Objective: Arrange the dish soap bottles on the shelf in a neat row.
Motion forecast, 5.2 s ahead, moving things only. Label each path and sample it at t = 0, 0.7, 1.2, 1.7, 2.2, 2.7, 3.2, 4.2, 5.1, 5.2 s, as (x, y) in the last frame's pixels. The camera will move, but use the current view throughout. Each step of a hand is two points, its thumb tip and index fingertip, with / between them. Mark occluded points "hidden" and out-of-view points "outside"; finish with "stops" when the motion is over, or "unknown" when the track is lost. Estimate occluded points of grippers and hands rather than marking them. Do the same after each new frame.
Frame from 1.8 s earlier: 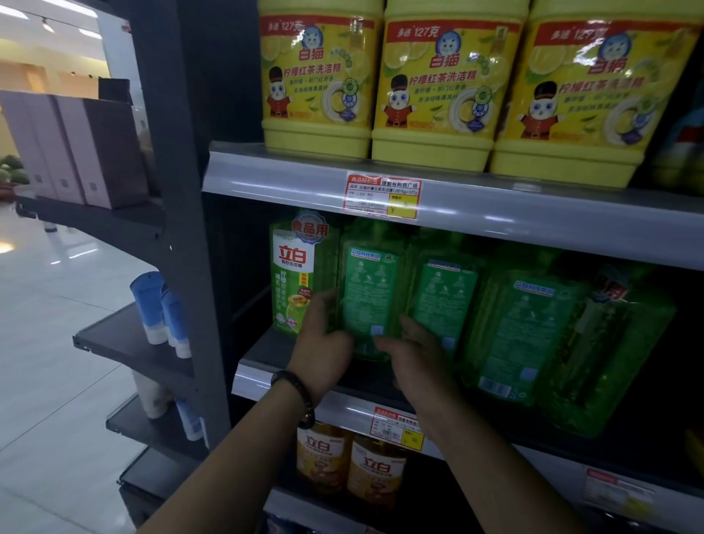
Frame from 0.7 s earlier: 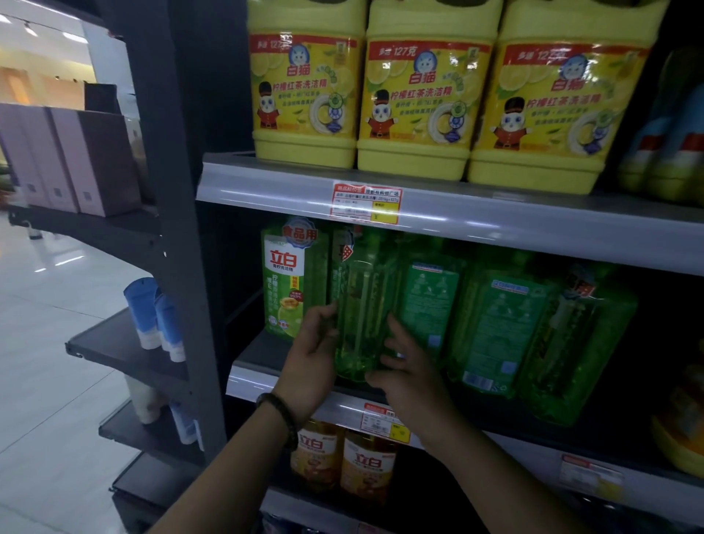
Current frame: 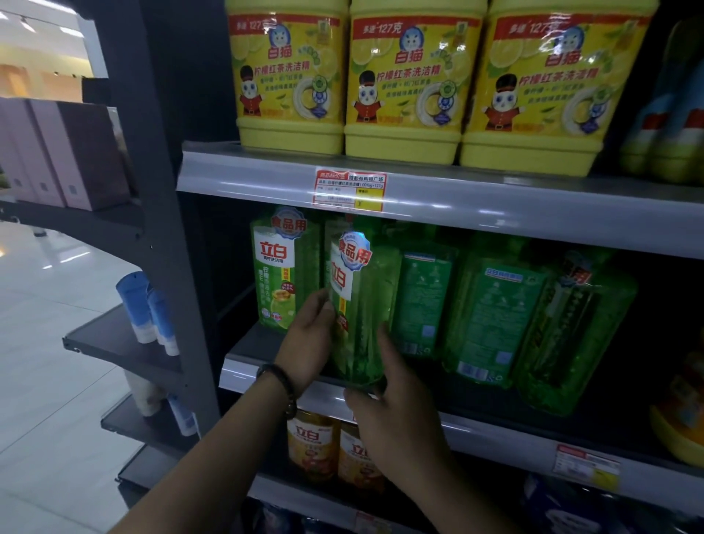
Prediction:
green dish soap bottle: (363, 303) (339, 288) (348, 277) (355, 280) stops
left hand: (329, 304)/(344, 295) (320, 344)/(319, 296) (325, 350)/(331, 301) (390, 339)/(387, 295) (406, 320)/(385, 283) (418, 315)/(393, 281) (397, 328)/(404, 282) (385, 356)/(416, 326) (396, 355)/(404, 320) (395, 355)/(406, 324)
right hand: (346, 378)/(380, 312) (349, 380)/(358, 307) (354, 370)/(355, 301) (428, 384)/(431, 339) (455, 389)/(462, 347) (416, 361)/(457, 295) (428, 373)/(445, 307) (439, 358)/(462, 298) (429, 354)/(443, 297) (445, 353)/(452, 304)

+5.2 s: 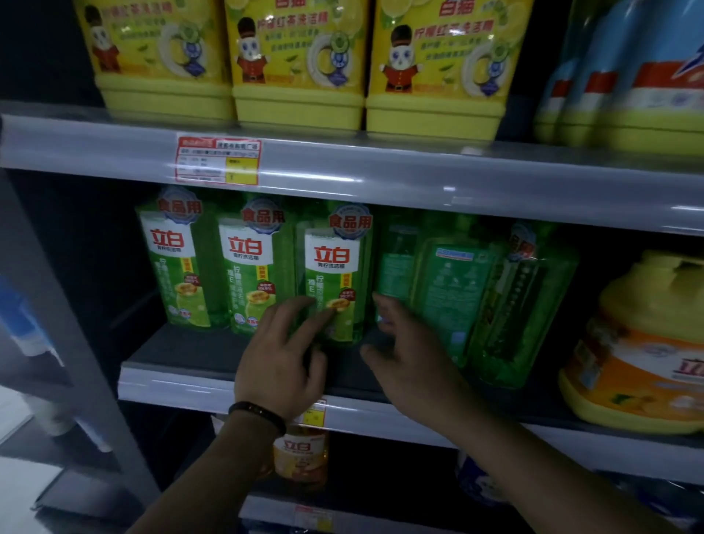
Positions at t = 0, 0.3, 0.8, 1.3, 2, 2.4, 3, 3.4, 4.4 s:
green dish soap bottle: (451, 292) (447, 292) (441, 299) (429, 307) (447, 321) (427, 321) (427, 317) (372, 312) (154, 283)
left hand: (315, 346)/(326, 311) (373, 341)/(383, 309) (450, 303)/(434, 285) (402, 325)/(398, 289) (418, 371)/(418, 302) (382, 372)/(373, 319) (409, 354)/(399, 287) (354, 377)/(329, 300) (144, 357)/(128, 292)
right hand: (363, 340)/(371, 287) (440, 356)/(466, 301) (448, 365)/(475, 299) (449, 370)/(469, 304) (431, 367)/(458, 315) (426, 357)/(444, 322) (458, 352)/(463, 317) (398, 367)/(396, 308) (166, 358)/(193, 286)

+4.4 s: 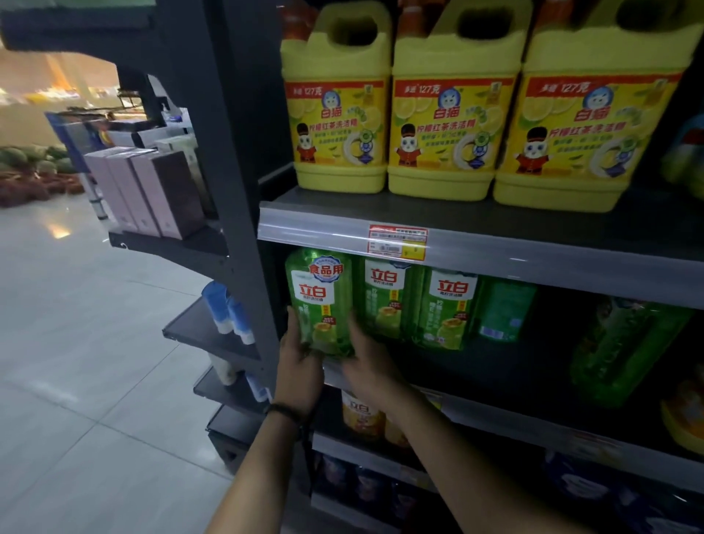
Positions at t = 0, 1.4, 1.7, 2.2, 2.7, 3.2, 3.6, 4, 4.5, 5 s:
green dish soap bottle: (624, 350) (632, 354) (632, 353) (599, 352) (578, 352) (508, 341) (446, 328) (383, 313) (371, 309) (370, 311)
left hand: (320, 353)/(305, 306) (581, 393)/(565, 345) (602, 387)/(598, 332) (554, 365)/(554, 330) (522, 380)/(537, 340) (462, 392)/(477, 341) (419, 384)/(418, 322) (373, 371)/(348, 313) (366, 372)/(342, 321) (412, 387)/(406, 343)
right hand: (333, 355)/(345, 303) (622, 413)/(629, 360) (620, 398)/(642, 346) (592, 409)/(639, 359) (585, 447)/(629, 368) (516, 436)/(545, 352) (452, 425)/(477, 336) (389, 412)/(416, 324) (373, 411)/(403, 326) (472, 356)/(475, 340)

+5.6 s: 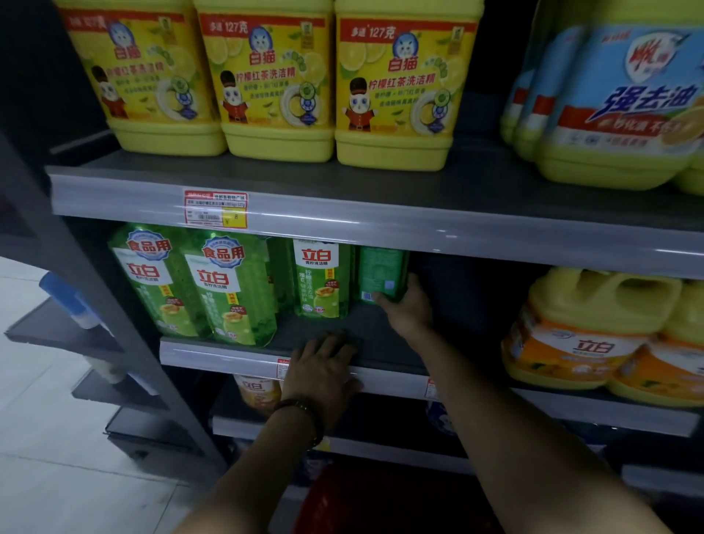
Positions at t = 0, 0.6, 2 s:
green dish soap bottle: (382, 274) (393, 290) (335, 293)
left hand: (361, 381)/(359, 338) (359, 376)/(360, 338) (325, 310)/(303, 303)
right hand: (372, 297)/(393, 282) (380, 331)/(412, 313) (339, 365)/(342, 353)

